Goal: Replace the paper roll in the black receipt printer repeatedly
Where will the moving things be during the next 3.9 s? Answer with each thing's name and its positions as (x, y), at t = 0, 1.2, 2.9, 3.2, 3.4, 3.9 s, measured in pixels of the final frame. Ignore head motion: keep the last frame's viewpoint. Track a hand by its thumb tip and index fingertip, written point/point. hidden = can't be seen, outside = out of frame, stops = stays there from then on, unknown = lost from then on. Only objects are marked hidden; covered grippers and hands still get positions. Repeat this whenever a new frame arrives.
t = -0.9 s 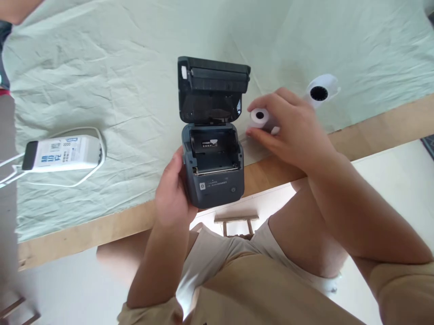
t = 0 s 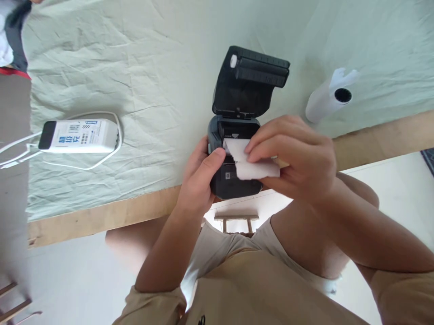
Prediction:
left hand: (225, 139)/(231, 139) (243, 155)/(221, 130) (239, 152)/(229, 137) unknown
right hand: (247, 157)/(252, 167) (254, 149)/(245, 117) (245, 152)/(238, 122) (240, 154)/(235, 119) (244, 150)/(236, 114) (252, 142)/(240, 122)

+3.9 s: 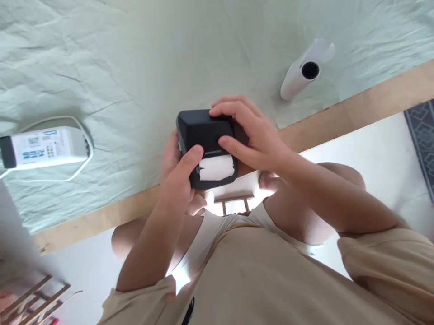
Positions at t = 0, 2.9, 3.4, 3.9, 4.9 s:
thin paper roll with wide black core: (299, 79) (296, 76) (303, 77) (222, 133) (209, 154)
left hand: (203, 138)/(197, 129) (181, 138)/(199, 128) (185, 135)/(202, 131) (193, 141)/(199, 131) (214, 163)/(184, 120)
right hand: (217, 140)/(204, 117) (291, 96)/(294, 63) (295, 96)/(300, 50) (227, 137)/(224, 129) (242, 125)/(237, 97)

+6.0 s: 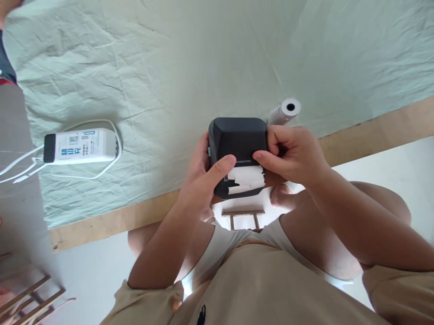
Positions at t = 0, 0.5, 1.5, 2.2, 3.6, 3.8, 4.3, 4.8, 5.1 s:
white paper roll with narrow core: (284, 112) (284, 112) (284, 112) (284, 112) (284, 114) (311, 105) (245, 137) (241, 151) (241, 155)
thin paper roll with wide black core: hidden hidden (241, 153) hidden (329, 89) stops
left hand: (235, 154)/(226, 130) (230, 142)/(227, 132) (210, 135)/(222, 145) (225, 138)/(232, 141) (224, 140)/(232, 145) (224, 138)/(230, 139) (223, 138)/(227, 140) (226, 142)/(227, 143) (243, 163)/(216, 126)
right hand: (248, 156)/(282, 155) (249, 150)/(283, 157) (272, 124)/(305, 139) unknown

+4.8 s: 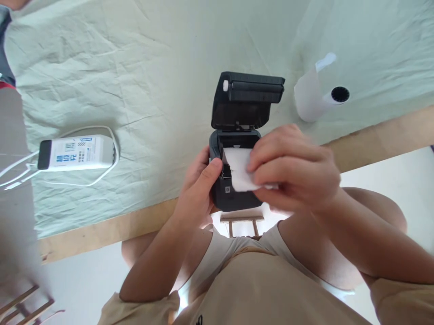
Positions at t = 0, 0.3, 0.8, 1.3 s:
left hand: (224, 153)/(226, 153) (242, 174)/(215, 135) (240, 178)/(213, 136) (235, 154)/(222, 139)
right hand: (250, 171)/(257, 186) (266, 172)/(268, 169) (259, 155)/(253, 124) (245, 163)/(239, 131)

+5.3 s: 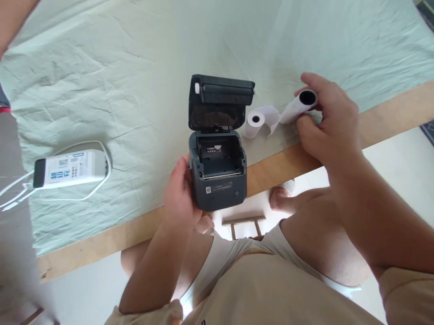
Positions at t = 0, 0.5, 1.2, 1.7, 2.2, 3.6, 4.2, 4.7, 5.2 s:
thin paper roll with wide black core: (298, 106) (309, 95) (221, 151) (215, 166) (220, 168) hidden hidden hidden hidden
right hand: (294, 119)/(293, 83) (300, 106)/(314, 68) (233, 150)/(222, 157) (220, 182)/(223, 197) (258, 140)/(256, 111) (232, 161)/(264, 170) (236, 162)/(261, 170) (235, 169)/(261, 163) (234, 177)/(261, 162)

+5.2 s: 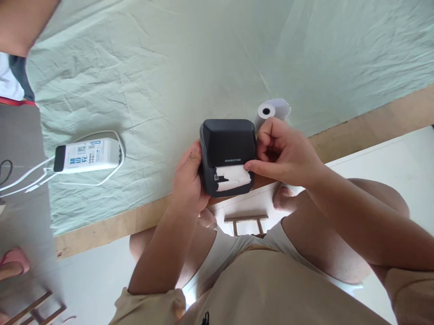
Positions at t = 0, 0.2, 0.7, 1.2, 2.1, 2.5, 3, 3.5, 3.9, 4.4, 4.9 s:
white paper roll with narrow core: (264, 114) (264, 114) (264, 114) (264, 114) (264, 114) (262, 112) (268, 115) (270, 112) (271, 111) (266, 122) (237, 140)
thin paper roll with wide black core: hidden (230, 153) (234, 152) (377, 42) (316, 82) stops
left hand: (208, 137)/(213, 149) (209, 135)/(215, 146) (213, 141)/(224, 142) (213, 139)/(220, 145) (214, 133)/(222, 142) (214, 135)/(222, 144) (214, 134)/(222, 144) (209, 136)/(221, 141) (205, 135)/(219, 144) (203, 138)/(216, 145) (218, 143)/(221, 146)
right hand: (242, 166)/(270, 151) (260, 129)/(284, 137) (240, 153)/(239, 147) (379, 21)/(348, 31) (262, 127)/(265, 93) (269, 122)/(265, 105) (260, 127)/(258, 108) (264, 124)/(258, 98) (272, 127)/(265, 100) (261, 127)/(261, 123) (236, 144)/(238, 148)

